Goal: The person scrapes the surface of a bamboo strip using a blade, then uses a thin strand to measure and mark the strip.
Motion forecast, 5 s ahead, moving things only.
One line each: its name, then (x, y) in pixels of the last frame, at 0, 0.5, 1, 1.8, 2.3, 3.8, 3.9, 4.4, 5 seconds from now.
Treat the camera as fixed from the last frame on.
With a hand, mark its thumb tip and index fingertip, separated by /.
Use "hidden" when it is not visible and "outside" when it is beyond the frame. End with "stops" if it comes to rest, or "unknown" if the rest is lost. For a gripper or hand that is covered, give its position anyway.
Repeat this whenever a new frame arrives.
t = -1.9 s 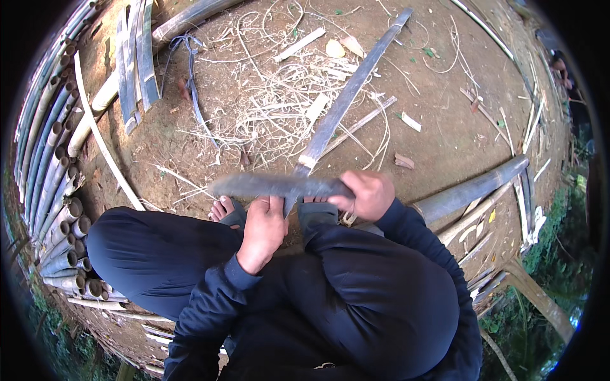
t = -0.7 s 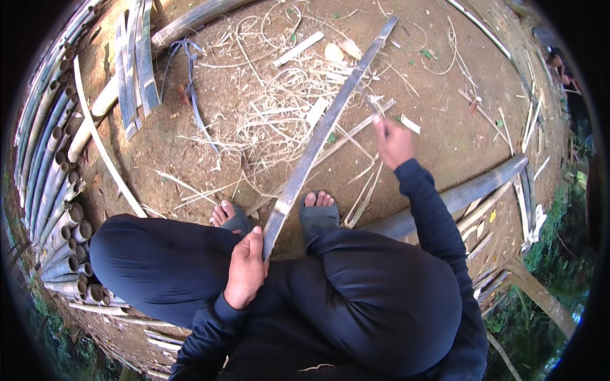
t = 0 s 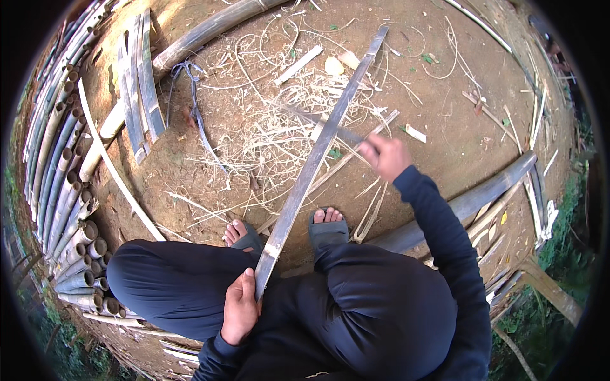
machete: (335, 130) (372, 66) (386, 62) (274, 262) (313, 166) (307, 195) (291, 244) (307, 219) (346, 149)
long flat bamboo strip: (316, 154) (316, 155) (312, 148) (323, 165) (318, 176) (329, 171) (326, 170) (322, 174) (320, 175)
left hand: (248, 270)/(260, 288) (241, 284)/(252, 307) (237, 280)/(248, 301) (266, 281)/(264, 278) (270, 283)/(267, 283) (279, 286)/(267, 276) (277, 283)/(264, 273) (279, 282)/(265, 273) (274, 286)/(261, 280)
right hand: (362, 143)/(371, 147) (389, 90)/(391, 103) (397, 84)/(403, 98) (316, 263)/(330, 234) (346, 186)/(366, 178) (343, 224)/(362, 212) (330, 249)/(346, 230) (341, 228)/(362, 213) (363, 177)/(380, 174)

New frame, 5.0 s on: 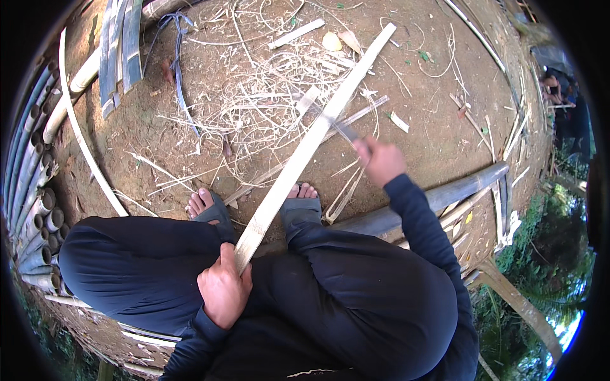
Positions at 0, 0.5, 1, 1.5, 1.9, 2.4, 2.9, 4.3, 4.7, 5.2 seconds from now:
machete: (335, 124) (366, 80) (355, 86) (319, 114) (275, 198) (281, 178) (328, 110) (370, 87) (300, 179) (386, 80)
long flat bamboo strip: (309, 145) (316, 137) (306, 138) (307, 140) (315, 142) (310, 142) (313, 145) (320, 133) stops
left hand: (247, 264)/(233, 257) (247, 258)/(233, 252) (240, 259)/(228, 256) (241, 256)/(228, 254) (258, 255)/(255, 258) (261, 251)/(259, 261) (260, 256)/(258, 267) (253, 273)/(249, 284) (245, 268)/(244, 283) (246, 270)/(244, 285)
right hand: (351, 155)/(366, 155) (375, 110)/(384, 122) (368, 110)/(378, 118) (349, 131)/(361, 132) (315, 216)/(325, 195) (326, 193)/(342, 181) (345, 147)/(359, 150) (370, 101)/(375, 107) (310, 194)/(317, 180) (377, 111)/(379, 124)

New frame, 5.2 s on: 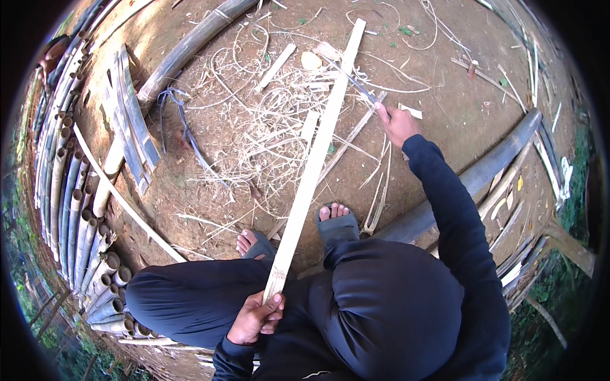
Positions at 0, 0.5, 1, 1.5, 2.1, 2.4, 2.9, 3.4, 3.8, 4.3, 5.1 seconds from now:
machete: (356, 84) (357, 73) (356, 72) (354, 126) (348, 119) (348, 119) (348, 119) (348, 126) (248, 208) (284, 109) (278, 143)
long flat bamboo strip: (315, 160) (316, 163) (312, 161) (271, 123) (229, 62) (210, 186) (257, 202) (276, 204) (278, 204) (281, 211) (278, 220)
left hand: (279, 296)/(280, 309) (277, 304)/(278, 315) (278, 299)/(279, 311) (263, 233)/(286, 254) (231, 199)/(207, 183) (167, 252)/(123, 206) (247, 220)/(267, 242) (270, 206)/(285, 223) (270, 209)/(286, 226) (274, 219)/(287, 241) (273, 224)/(285, 246)
right hand: (372, 112)/(383, 123) (370, 97)/(382, 111) (370, 94)/(380, 106) (364, 147)/(373, 146) (302, 140)/(306, 135) (317, 161)/(319, 148) (351, 123)/(362, 99) (361, 165)/(373, 153) (318, 209)/(325, 195) (343, 135)/(348, 131) (338, 154)/(343, 147)

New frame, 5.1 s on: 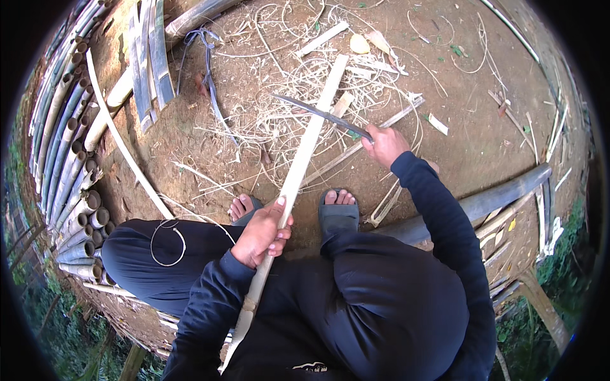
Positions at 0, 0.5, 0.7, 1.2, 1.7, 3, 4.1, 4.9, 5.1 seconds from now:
machete: (326, 115) (312, 140) (350, 88) (283, 168) (265, 194) (299, 152) (340, 117) (345, 142) (282, 190)
long flat bamboo strip: (288, 195) (283, 196) (286, 197) (284, 195) (289, 198) (280, 211) (280, 226) (277, 221) (271, 210)
left hand: (281, 199)/(288, 224) (276, 202)/(283, 227) (281, 199)/(287, 226) (283, 211)/(289, 225) (286, 214)/(288, 225) (269, 261)/(267, 269) (269, 270)/(266, 279) (264, 262)/(267, 268) (260, 254)/(269, 265)
right hand: (360, 145)/(366, 139) (352, 158)/(357, 151) (369, 117)/(375, 114) (342, 175)/(349, 166) (329, 208)/(337, 194) (345, 170)/(352, 161) (360, 146)/(366, 146) (350, 169)/(356, 169) (328, 192)/(337, 187)

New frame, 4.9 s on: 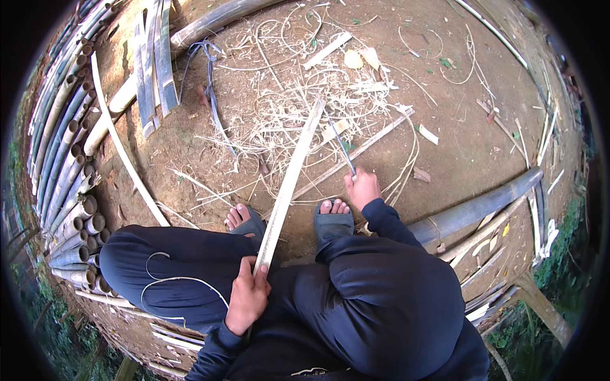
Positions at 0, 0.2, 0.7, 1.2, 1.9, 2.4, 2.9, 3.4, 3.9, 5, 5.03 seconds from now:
machete: (341, 145) (281, 191) (327, 116) (315, 126) (324, 110) (322, 124) (257, 221) (304, 123) (288, 129) (259, 210) (258, 208)
long flat bamboo strip: (275, 224) (270, 213) (272, 216) (270, 217) (269, 219) (270, 216) (272, 206) (272, 209) (269, 211) (266, 202) (266, 198)
left hand: (263, 264)/(265, 271) (259, 256)/(267, 267) (261, 253)/(269, 266) (260, 253)/(267, 268) (259, 253)/(268, 267) (257, 248)/(267, 263) (263, 247)/(270, 262) (262, 245)/(270, 261) (262, 247)/(268, 263) (248, 241)/(265, 257) (248, 241)/(265, 257)
right hand: (346, 176)/(352, 176) (325, 198)/(333, 193) (339, 154)/(346, 152) (343, 148)/(347, 151) (348, 142)/(352, 145) (345, 158)/(350, 160) (313, 225)/(316, 210) (335, 151)/(341, 150) (333, 134)/(339, 133) (311, 215)/(315, 203) (311, 212)/(315, 200)

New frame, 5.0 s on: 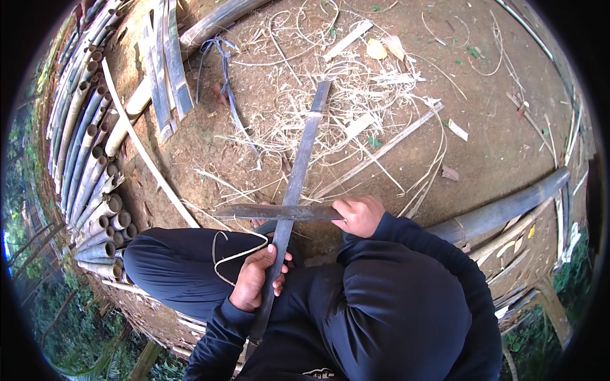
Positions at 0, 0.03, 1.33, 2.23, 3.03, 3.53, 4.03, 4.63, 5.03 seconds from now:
machete: (282, 211) (281, 209) (306, 123) (334, 83) (279, 149) (285, 159) (370, 126) (364, 164) (364, 164)
long flat bamboo strip: (289, 205) (289, 201) (284, 212) (285, 212) (282, 217) (285, 208) (186, 195) hidden hidden
left hand: (270, 244)/(287, 259) (270, 244)/(287, 260) (269, 244)/(282, 262) (269, 243)/(280, 261) (269, 244)/(277, 262) (273, 238)/(281, 266) (197, 203)/(200, 235) unknown
right hand: (335, 217)/(340, 205) (335, 214)/(340, 202) (349, 138)/(355, 137) (353, 118)/(360, 121) (333, 163)/(338, 157) (336, 184)/(344, 177) (374, 163)/(383, 164) (248, 236)/(219, 209) (299, 169)/(299, 174)

